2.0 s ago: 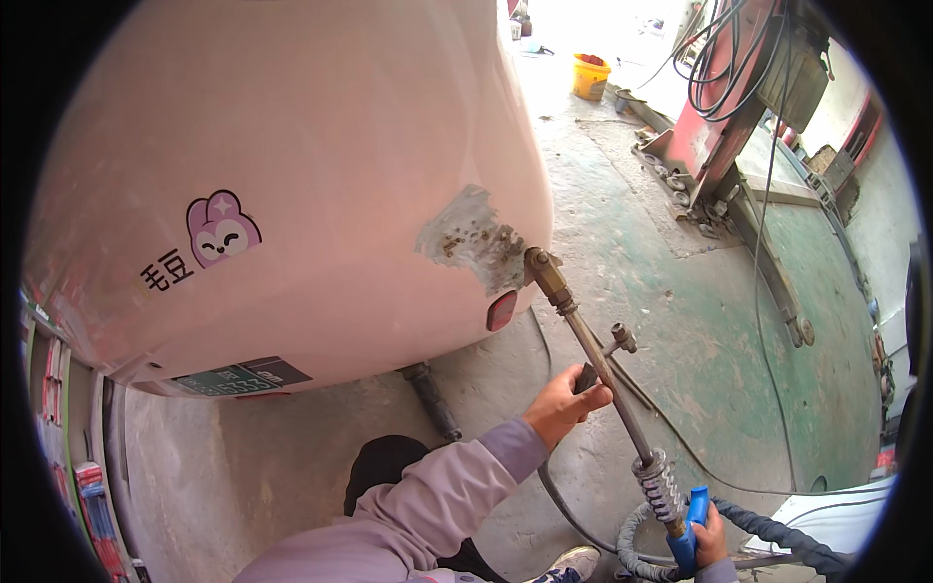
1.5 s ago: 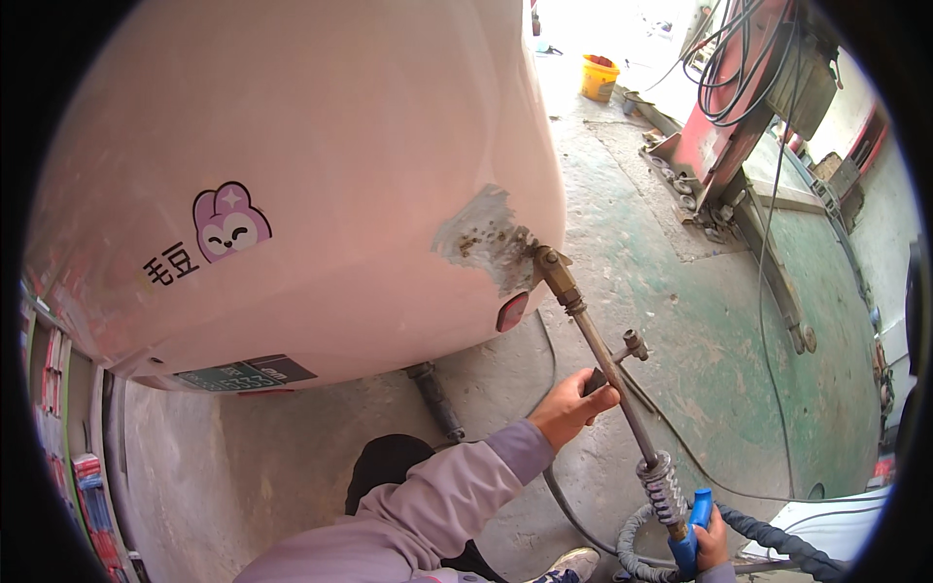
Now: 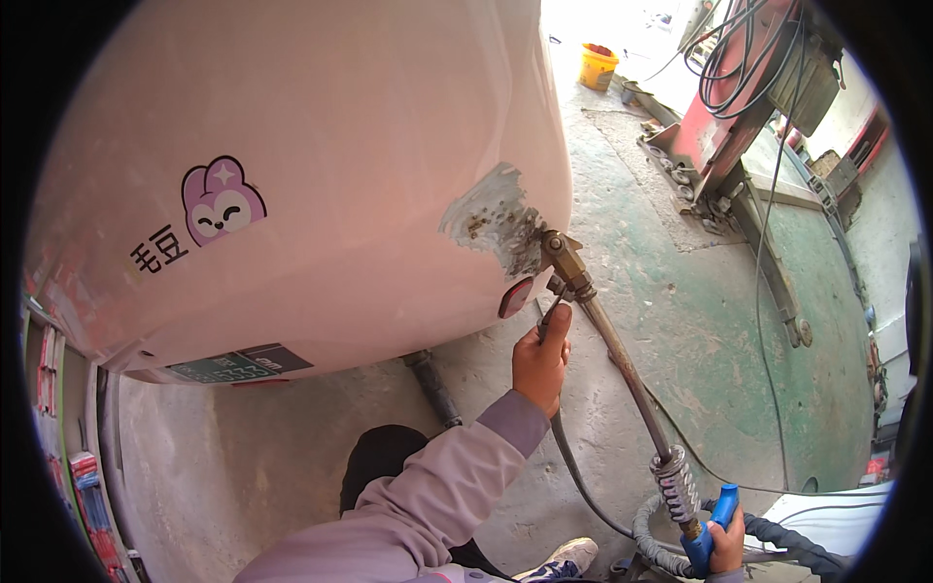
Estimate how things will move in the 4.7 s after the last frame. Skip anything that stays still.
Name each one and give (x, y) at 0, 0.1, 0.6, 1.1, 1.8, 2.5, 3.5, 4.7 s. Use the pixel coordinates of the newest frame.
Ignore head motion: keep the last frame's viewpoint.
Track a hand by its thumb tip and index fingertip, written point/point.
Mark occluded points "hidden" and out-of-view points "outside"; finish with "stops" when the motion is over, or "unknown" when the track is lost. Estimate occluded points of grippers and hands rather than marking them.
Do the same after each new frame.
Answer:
left hand: (560, 308)/(560, 345) (562, 305)/(562, 343) (554, 296)/(558, 334) (565, 324)/(539, 325) (668, 388)/(677, 417) (599, 305)/(628, 356) unknown
right hand: (712, 526)/(726, 499) (712, 526)/(728, 497) (714, 523)/(729, 496) (714, 524)/(729, 495) (712, 523)/(727, 499) (732, 505)/(761, 488) (723, 504)/(755, 483) (734, 502)/(768, 481)

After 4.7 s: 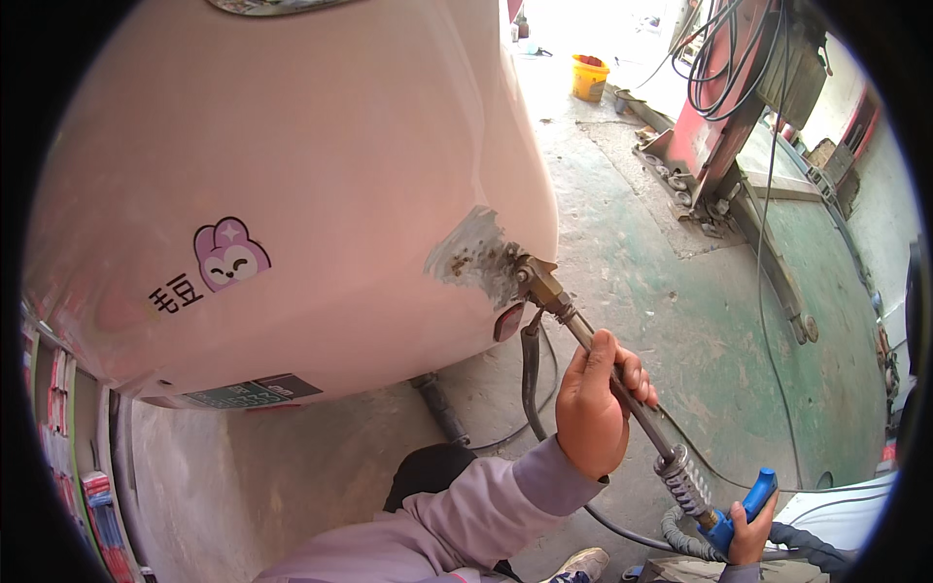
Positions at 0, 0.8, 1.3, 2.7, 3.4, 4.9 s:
left hand: (605, 347)/(629, 372) (689, 419)/(699, 439) (603, 319)/(615, 378) (602, 327)/(628, 367) (685, 401)/(695, 439) (647, 343)/(633, 350)
right hand: (739, 506)/(774, 483) (747, 494)/(778, 472) (753, 492)/(787, 476) (741, 495)/(773, 473) (745, 496)/(778, 474) (741, 485)/(771, 466)

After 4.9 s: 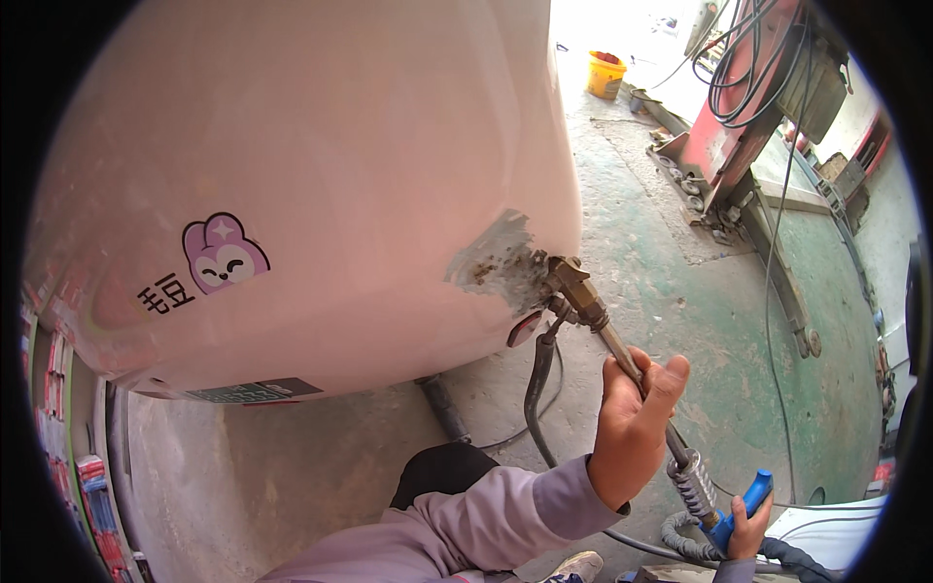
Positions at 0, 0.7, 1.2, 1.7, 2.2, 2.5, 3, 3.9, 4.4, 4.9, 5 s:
slide hammer dent puller with blue handle: (652, 405) (653, 407) (644, 427) (636, 422) (631, 413) (634, 408) (629, 409) (651, 424) (626, 409) stops
left hand: (668, 362)/(653, 367) (656, 355)/(641, 387) (660, 382)/(648, 419) (639, 390)/(618, 391) (628, 388)/(606, 386) (631, 389)/(609, 390) (625, 388)/(620, 391) (684, 472)/(702, 504) (625, 450)/(678, 472) stops
right hand: (740, 499)/(769, 482) (746, 500)/(772, 482) (730, 515)/(762, 488) (713, 514)/(745, 483) (713, 510)/(746, 477) (714, 511)/(746, 479) (714, 514)/(741, 482) (716, 532)/(732, 502) (706, 525)/(734, 491) (706, 522)/(722, 491) (706, 523)/(721, 493)

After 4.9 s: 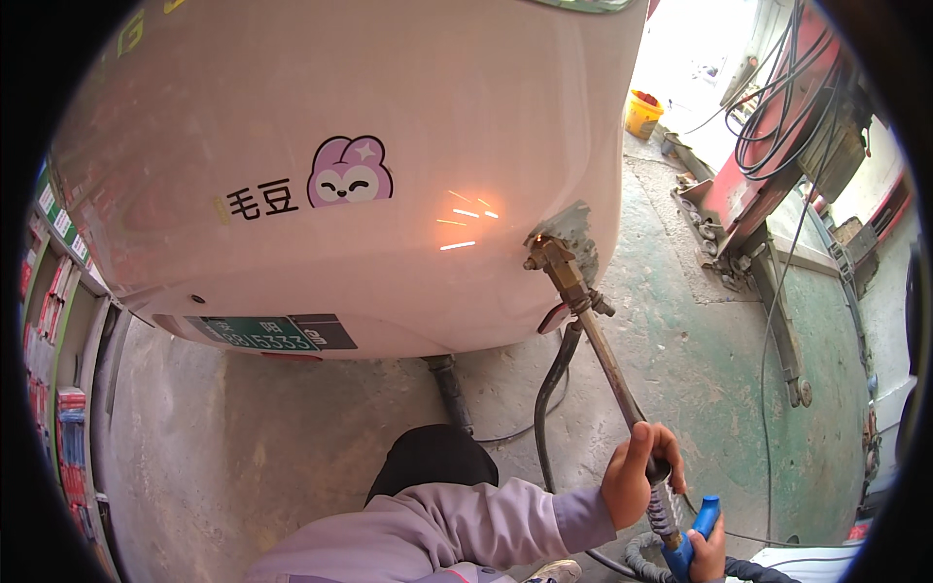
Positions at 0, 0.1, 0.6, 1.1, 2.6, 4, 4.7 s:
left hand: (630, 426)/(675, 461) (632, 426)/(675, 462) (673, 444)/(681, 475) (650, 427)/(682, 468) (681, 434)/(685, 463) (593, 340)/(631, 381) (672, 426)/(683, 461)
right hand: (692, 530)/(708, 506) (692, 531)/(707, 507) (695, 536)/(712, 513) (689, 537)/(710, 512) (689, 536)/(688, 526) (698, 533)/(709, 514) (696, 532)/(715, 513)

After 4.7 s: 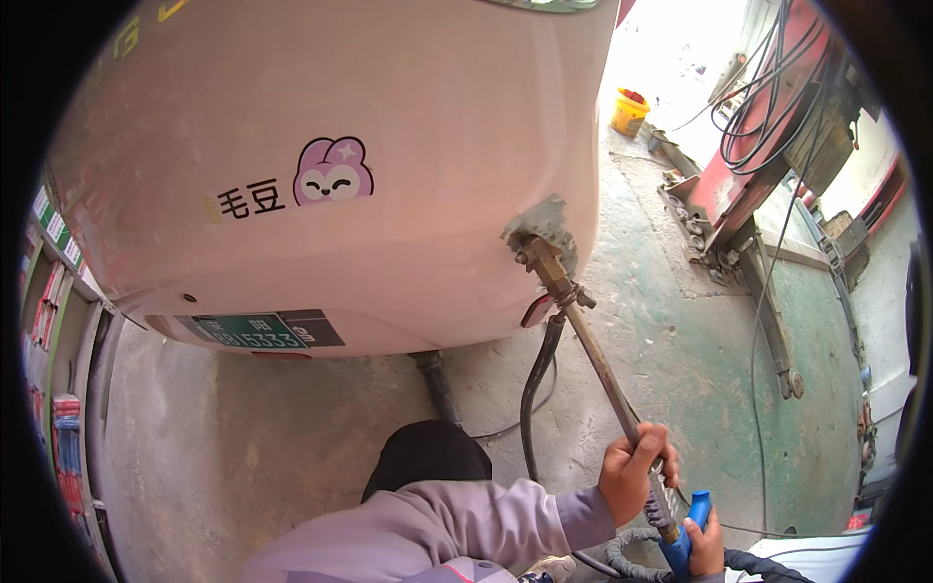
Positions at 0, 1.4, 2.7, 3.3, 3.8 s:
slide hammer dent puller with blue handle: (620, 402) (630, 403) (621, 397) (631, 401) (593, 443)
left hand: (657, 415)/(669, 450) (592, 337)/(622, 376) (626, 356)/(641, 402) (652, 422)/(681, 443) (610, 420)/(661, 456)
right hand: (688, 523)/(707, 504) (690, 523)/(715, 502) (693, 525)/(718, 504) (692, 527)/(709, 505) (692, 516)/(735, 498)

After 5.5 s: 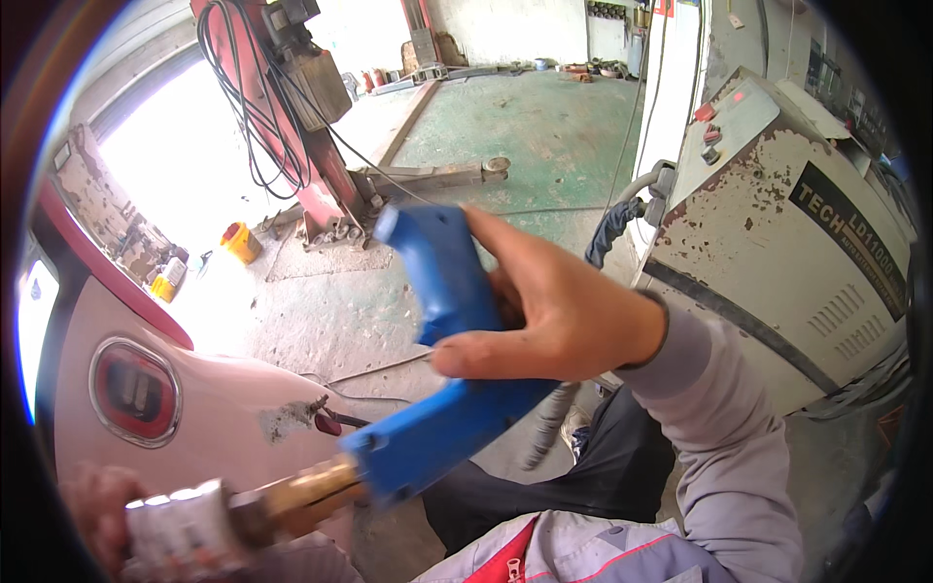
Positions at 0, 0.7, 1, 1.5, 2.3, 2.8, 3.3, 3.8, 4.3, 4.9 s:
slide hammer dent puller with blue handle: (182, 536) (442, 427) (437, 427) (424, 419) (420, 408) (414, 414) (412, 417) (421, 421) (417, 408) (413, 409)
right hand: (452, 367)/(442, 240) (597, 384)/(609, 328) (589, 388)/(602, 337) (569, 382)/(580, 333) (583, 362)/(604, 308) (586, 364)/(608, 308) (584, 366)/(606, 309) (580, 367)/(595, 312) (571, 372)/(584, 321) (567, 367)/(582, 314)

